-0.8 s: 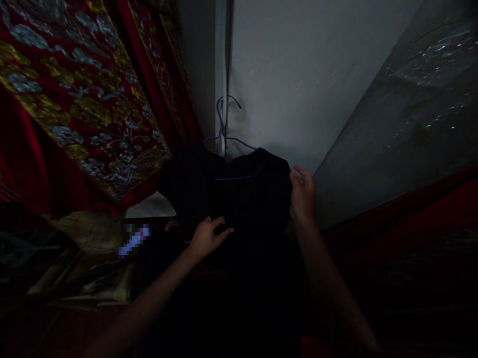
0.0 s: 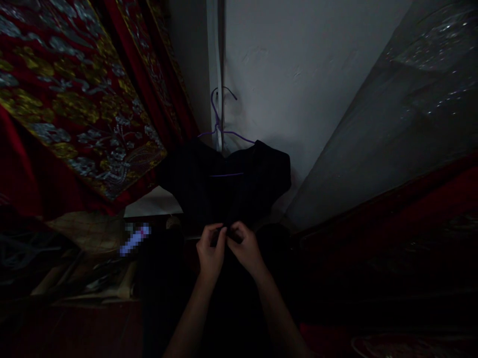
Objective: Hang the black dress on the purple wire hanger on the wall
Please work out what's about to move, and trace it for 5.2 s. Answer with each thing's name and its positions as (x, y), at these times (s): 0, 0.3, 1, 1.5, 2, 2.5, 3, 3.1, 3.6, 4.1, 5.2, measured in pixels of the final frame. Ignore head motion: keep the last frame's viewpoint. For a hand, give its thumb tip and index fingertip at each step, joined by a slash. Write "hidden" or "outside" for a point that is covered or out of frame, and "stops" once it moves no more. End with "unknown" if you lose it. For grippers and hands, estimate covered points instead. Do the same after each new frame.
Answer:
black dress: (226, 239) (226, 239) (224, 239) (225, 236) (225, 236) (223, 235) (221, 231) (223, 229) (224, 229) (239, 228) (219, 231)
left hand: (224, 229)/(222, 227) (222, 230)/(221, 232) (219, 191)/(219, 192) (235, 227)/(235, 229) (230, 226)/(230, 234) (227, 181)/(229, 185) (233, 163)/(235, 169) (231, 162)/(231, 170) (226, 165)/(226, 172) (233, 200)/(231, 208) (177, 170)/(179, 170)
right hand: (224, 235)/(228, 235) (227, 237)/(229, 237) (235, 233)/(239, 240) (236, 232)/(238, 237) (230, 232)/(233, 239) (228, 235)/(232, 242) (241, 210)/(238, 207) (243, 181)/(241, 168) (230, 158)/(230, 166) (314, 128)/(307, 140) (269, 203)/(264, 204)

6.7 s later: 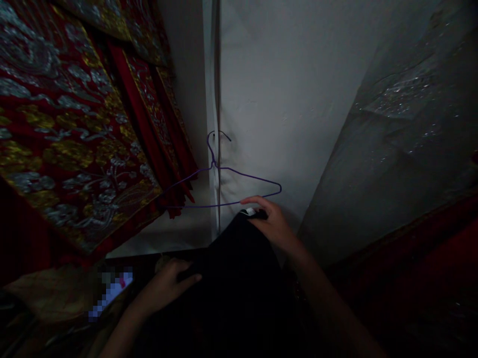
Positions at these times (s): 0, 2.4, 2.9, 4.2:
black dress: (232, 293) (218, 288) (227, 282) (226, 274)
purple wire hanger: (217, 183) (213, 181) (209, 171) (241, 167)
left hand: (202, 275)/(199, 281) (167, 191)/(172, 190) (181, 177)/(177, 180) (157, 229)/(182, 225)
right hand: (247, 218)/(239, 206) (291, 191)/(262, 192) (280, 169)/(248, 169) (262, 200)/(270, 164)

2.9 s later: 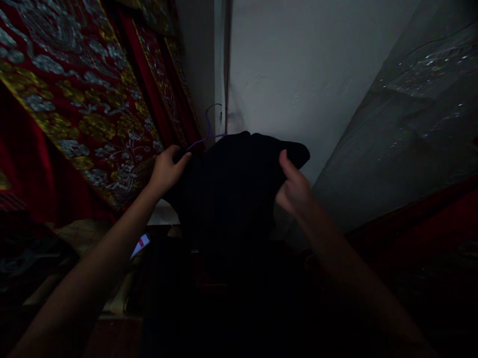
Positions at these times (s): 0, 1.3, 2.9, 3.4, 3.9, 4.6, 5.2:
black dress: (228, 239) (228, 235) (220, 259) (220, 260) (219, 260) (219, 254) (221, 250)
purple wire hanger: (215, 147) (246, 145) (229, 156) stops
left hand: (190, 153)/(186, 156) (170, 197)/(191, 197) (217, 259)/(221, 260) unknown
right hand: (280, 145)/(251, 146) (264, 178)/(274, 143) (226, 240)/(221, 239) (227, 242)/(225, 240) (229, 243)/(227, 249) (217, 247)/(216, 260) (238, 173)/(237, 185)

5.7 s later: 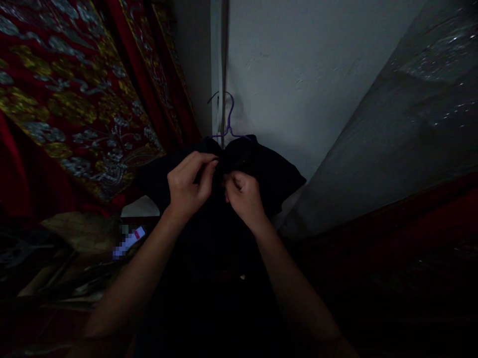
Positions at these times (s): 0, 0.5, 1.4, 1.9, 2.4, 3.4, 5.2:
black dress: (217, 244) (206, 246) (228, 285) (231, 270) (216, 252) (215, 260) (224, 243)
purple wire hanger: (228, 142) (228, 142) (228, 142) (228, 142) (228, 142) (234, 155) (230, 140)
left hand: (219, 166)/(222, 167) (142, 198)/(144, 200) (234, 220)/(240, 222) (219, 213)/(235, 225) (196, 217)/(194, 227) (172, 159)/(178, 156) (174, 153)/(180, 148)
right hand: (225, 173)/(225, 184) (211, 228)/(215, 240) (223, 247)/(226, 220) (241, 214)/(235, 210) (240, 160)/(232, 167) (244, 185)/(247, 196) (297, 157)/(287, 160)

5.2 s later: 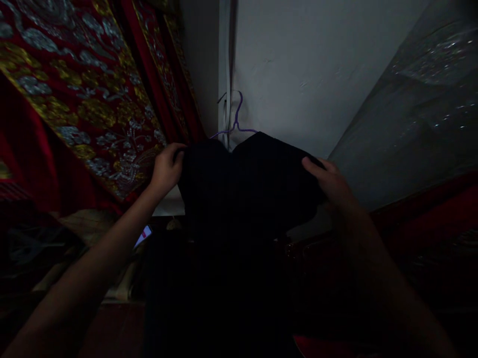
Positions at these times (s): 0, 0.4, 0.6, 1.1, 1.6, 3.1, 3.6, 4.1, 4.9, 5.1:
black dress: (232, 239) (229, 254) (228, 265) (194, 280) (198, 264) (222, 237) (221, 236) (223, 239) (229, 242) (229, 243)
purple wire hanger: (236, 141) (218, 163) (206, 176) (183, 200) (170, 202) (225, 144) stops
left hand: (184, 154)/(189, 148) (204, 140)/(220, 147) (214, 165)/(226, 175) (188, 219)/(188, 218) (160, 209)/(174, 209) unknown

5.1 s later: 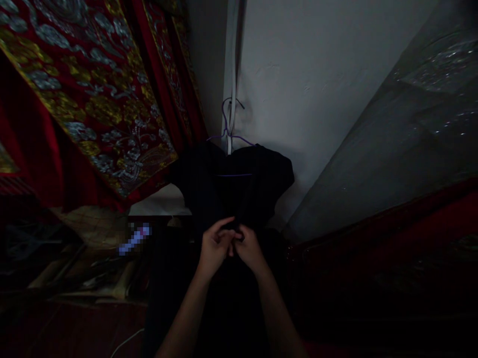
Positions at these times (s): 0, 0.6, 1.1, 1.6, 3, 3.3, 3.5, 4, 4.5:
black dress: (230, 244) (230, 236) (232, 241) (233, 244) (213, 275) (220, 280) (221, 285) (241, 288) (224, 259)
left hand: (236, 231)/(234, 220) (251, 152)/(241, 141) (242, 165)/(232, 149) (233, 193)/(230, 158) (174, 209)/(185, 209) unknown
right hand: (228, 233)/(229, 235) (228, 238)/(237, 240) (246, 166)/(240, 162) (259, 137)/(257, 148) (246, 224)/(243, 223) (221, 236)/(218, 228) (215, 242)/(215, 227) (248, 233)/(258, 240) (243, 170)/(244, 177)

